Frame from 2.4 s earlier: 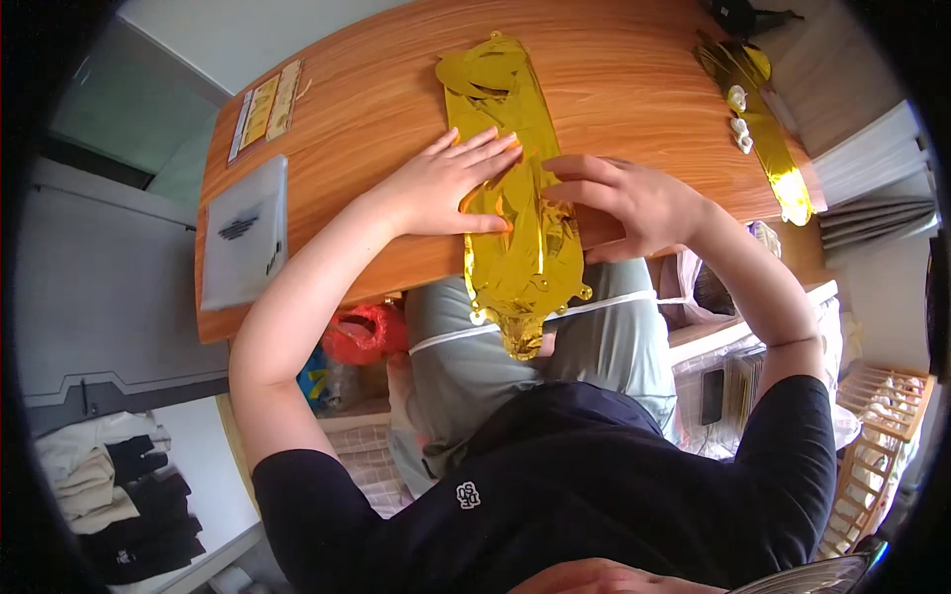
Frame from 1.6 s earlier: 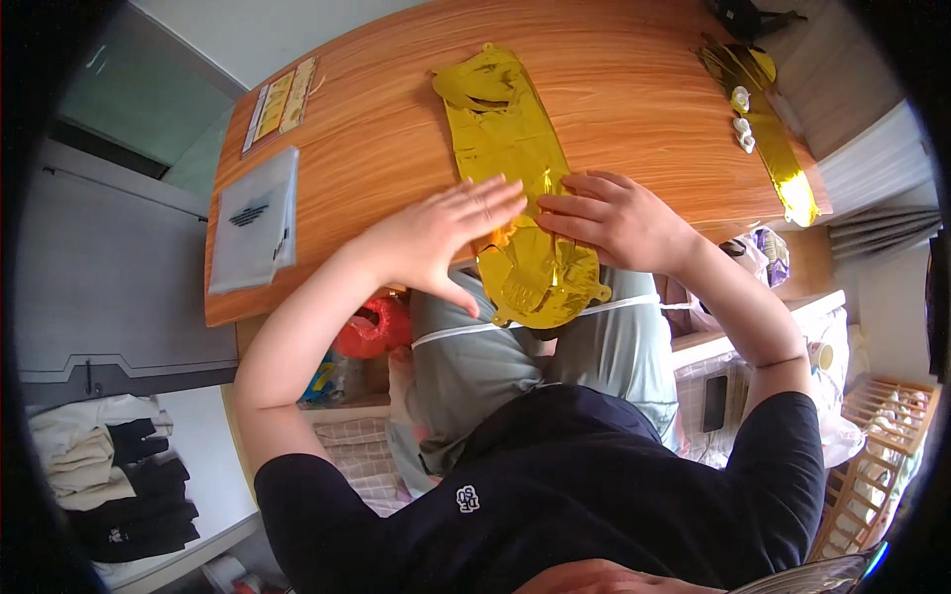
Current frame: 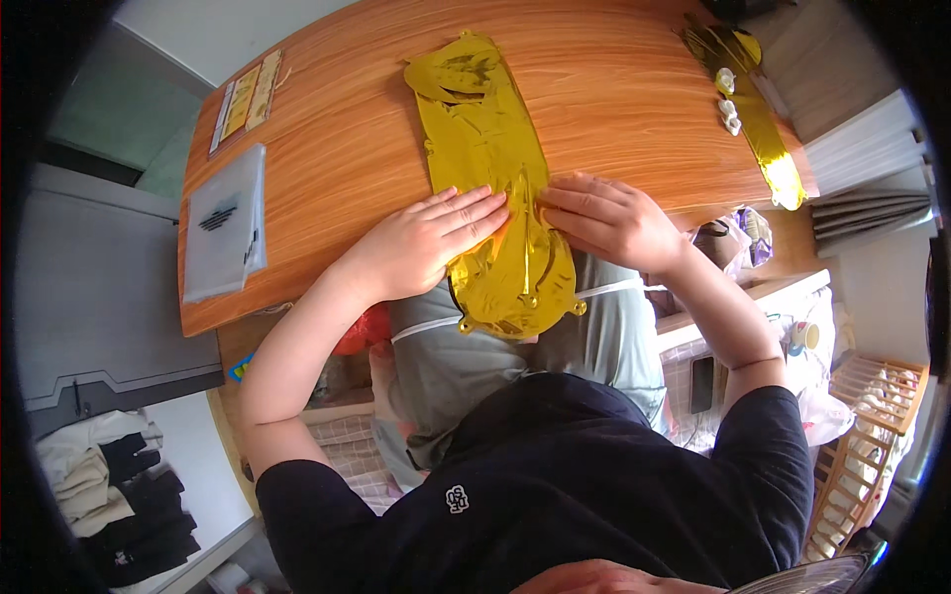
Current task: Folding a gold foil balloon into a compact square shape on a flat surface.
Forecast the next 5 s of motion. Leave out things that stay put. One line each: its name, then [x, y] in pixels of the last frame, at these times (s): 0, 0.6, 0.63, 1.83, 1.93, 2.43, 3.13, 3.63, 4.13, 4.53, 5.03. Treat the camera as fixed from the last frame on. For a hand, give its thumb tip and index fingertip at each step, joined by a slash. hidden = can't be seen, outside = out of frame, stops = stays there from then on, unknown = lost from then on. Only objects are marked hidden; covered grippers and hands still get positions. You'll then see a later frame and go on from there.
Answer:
gold foil balloon: [495, 186] [497, 181] [497, 181] [482, 129] [482, 126] [482, 127] [497, 205] [499, 203] [498, 197] [493, 159] [481, 128]
left hand: [445, 242]/[503, 210] [443, 245]/[504, 212] [443, 246]/[504, 212] [447, 190]/[467, 173] [452, 179]/[463, 151] [448, 189]/[411, 116] [448, 241]/[486, 198] unknown
right hand: [574, 237]/[552, 213] [573, 239]/[552, 215] [575, 241]/[554, 218] [527, 175]/[511, 158] [520, 168]/[510, 159] [508, 158]/[512, 164] [544, 248]/[533, 230] [551, 254]/[534, 235] [550, 246]/[521, 216] [531, 195]/[506, 163] [511, 164]/[520, 170]

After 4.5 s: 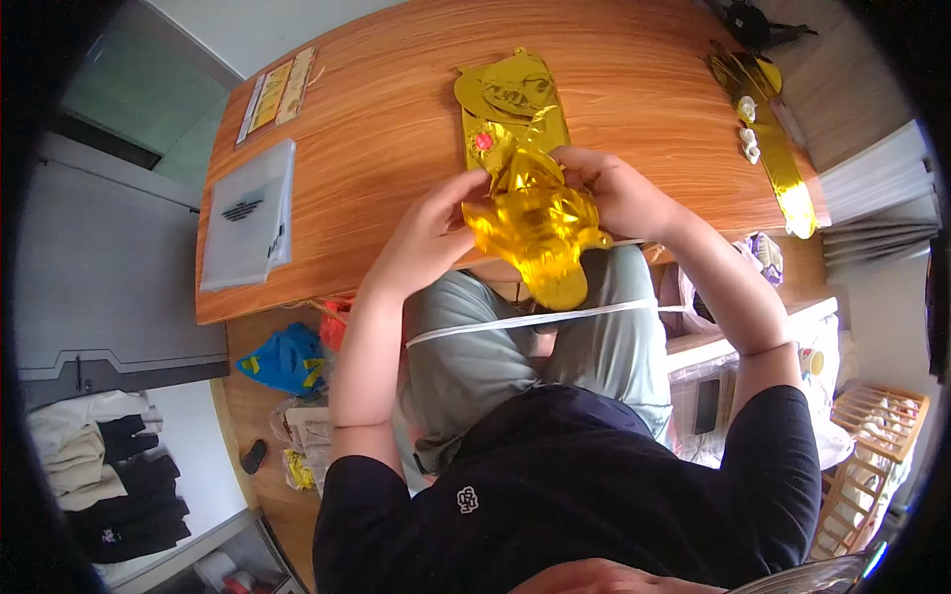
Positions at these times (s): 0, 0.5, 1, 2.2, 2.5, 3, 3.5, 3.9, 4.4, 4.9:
gold foil balloon: [523, 175] [513, 143] [514, 142] [516, 145] [526, 162] [538, 187] [542, 185] [545, 183] [543, 188] [542, 193]
left hand: [489, 230]/[493, 183] [475, 212]/[433, 138] [521, 267]/[515, 220] [529, 269]/[524, 223] [503, 271]/[500, 238] [497, 298]/[514, 289] [491, 261]/[527, 198] [486, 253]/[530, 196] [491, 256]/[522, 200] [489, 255]/[524, 205]
right hand: [557, 212]/[534, 180] [540, 181]/[547, 186] [536, 182]/[552, 186] [584, 254]/[576, 229] [603, 272]/[587, 253] [614, 298]/[603, 286] [605, 258]/[590, 198] [595, 226]/[572, 183] stops

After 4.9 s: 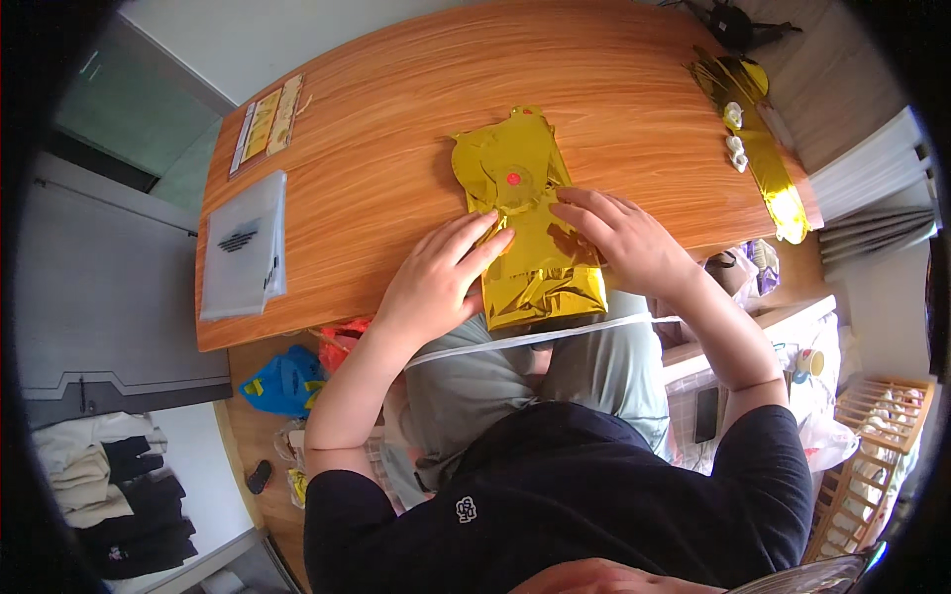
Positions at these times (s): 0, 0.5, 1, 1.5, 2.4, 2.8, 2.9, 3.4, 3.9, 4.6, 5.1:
gold foil balloon: [528, 218] [527, 221] [526, 226] [525, 227] [519, 182] [525, 235] [527, 235] [508, 182] [522, 206] [511, 185] [512, 189]
left hand: [478, 282]/[510, 232] [484, 286]/[501, 235] [474, 288]/[498, 241] [473, 282]/[496, 241] [487, 233]/[468, 228] [479, 271]/[499, 236] [479, 270]/[504, 239] [473, 239]/[441, 184] [474, 252]/[470, 232] [467, 231]/[445, 186] [461, 239]/[454, 200]
right hand: [576, 252]/[560, 210] [588, 257]/[566, 217] [586, 262]/[566, 230] [578, 261]/[564, 231] [563, 210]/[578, 166] [568, 266]/[553, 240] [571, 266]/[553, 243] [552, 211]/[573, 157] [585, 248]/[578, 204] [571, 212]/[585, 167] [569, 211]/[579, 166]

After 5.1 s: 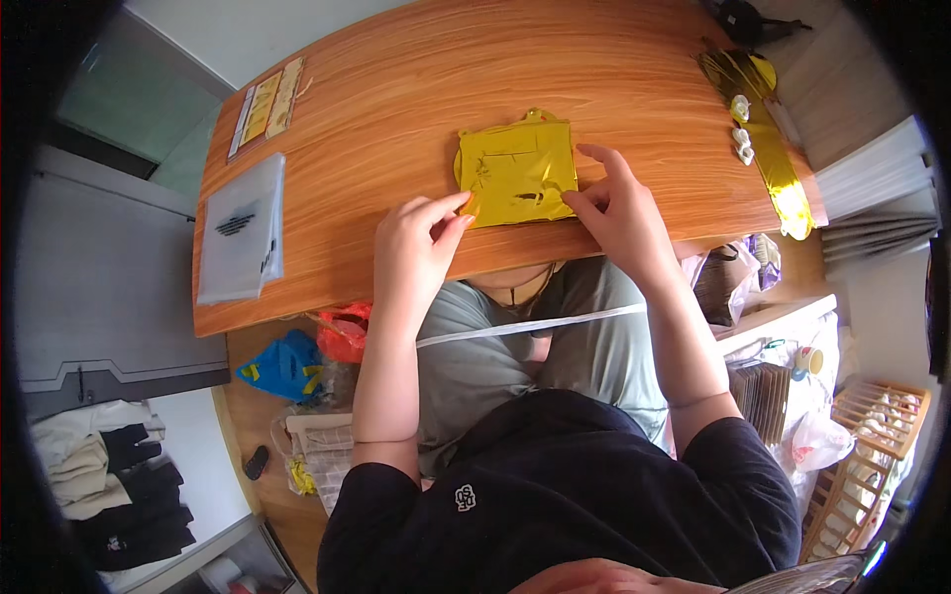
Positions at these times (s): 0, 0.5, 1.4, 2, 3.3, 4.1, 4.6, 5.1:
gold foil balloon: [516, 172] [516, 171] [521, 169] [520, 176] [518, 187] [513, 189] [511, 192] [503, 203]
left hand: [463, 223]/[457, 183] [559, 278]/[546, 193] [540, 241]/[521, 168] [544, 203]/[561, 146] [510, 157]/[505, 102] unknown
right hand: [573, 196]/[585, 151] [579, 198]/[585, 158] [584, 222]/[596, 211] [569, 223]/[581, 216] [580, 271]/[575, 235] [582, 251]/[582, 229] [553, 208]/[577, 165] [547, 208]/[554, 161]

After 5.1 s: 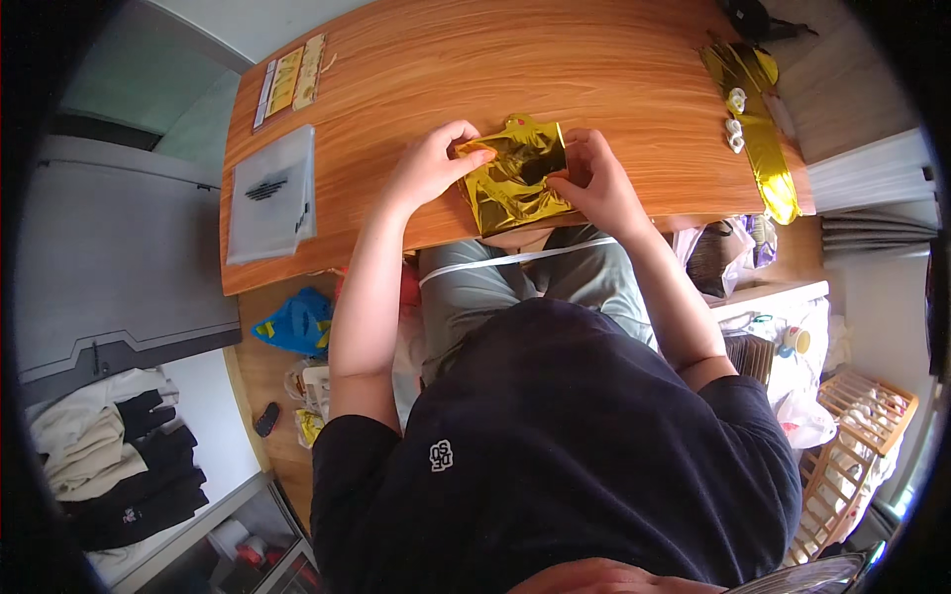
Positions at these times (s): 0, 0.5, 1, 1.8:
gold foil balloon: [514, 175] [527, 167] [531, 185] [528, 147]
left hand: [486, 156]/[475, 147] [497, 217]/[509, 171] [476, 233]/[505, 203] [478, 205]/[484, 183]
right hand: [551, 181]/[559, 140] [570, 206]/[559, 186] [583, 221]/[574, 205] [583, 189]/[586, 171]

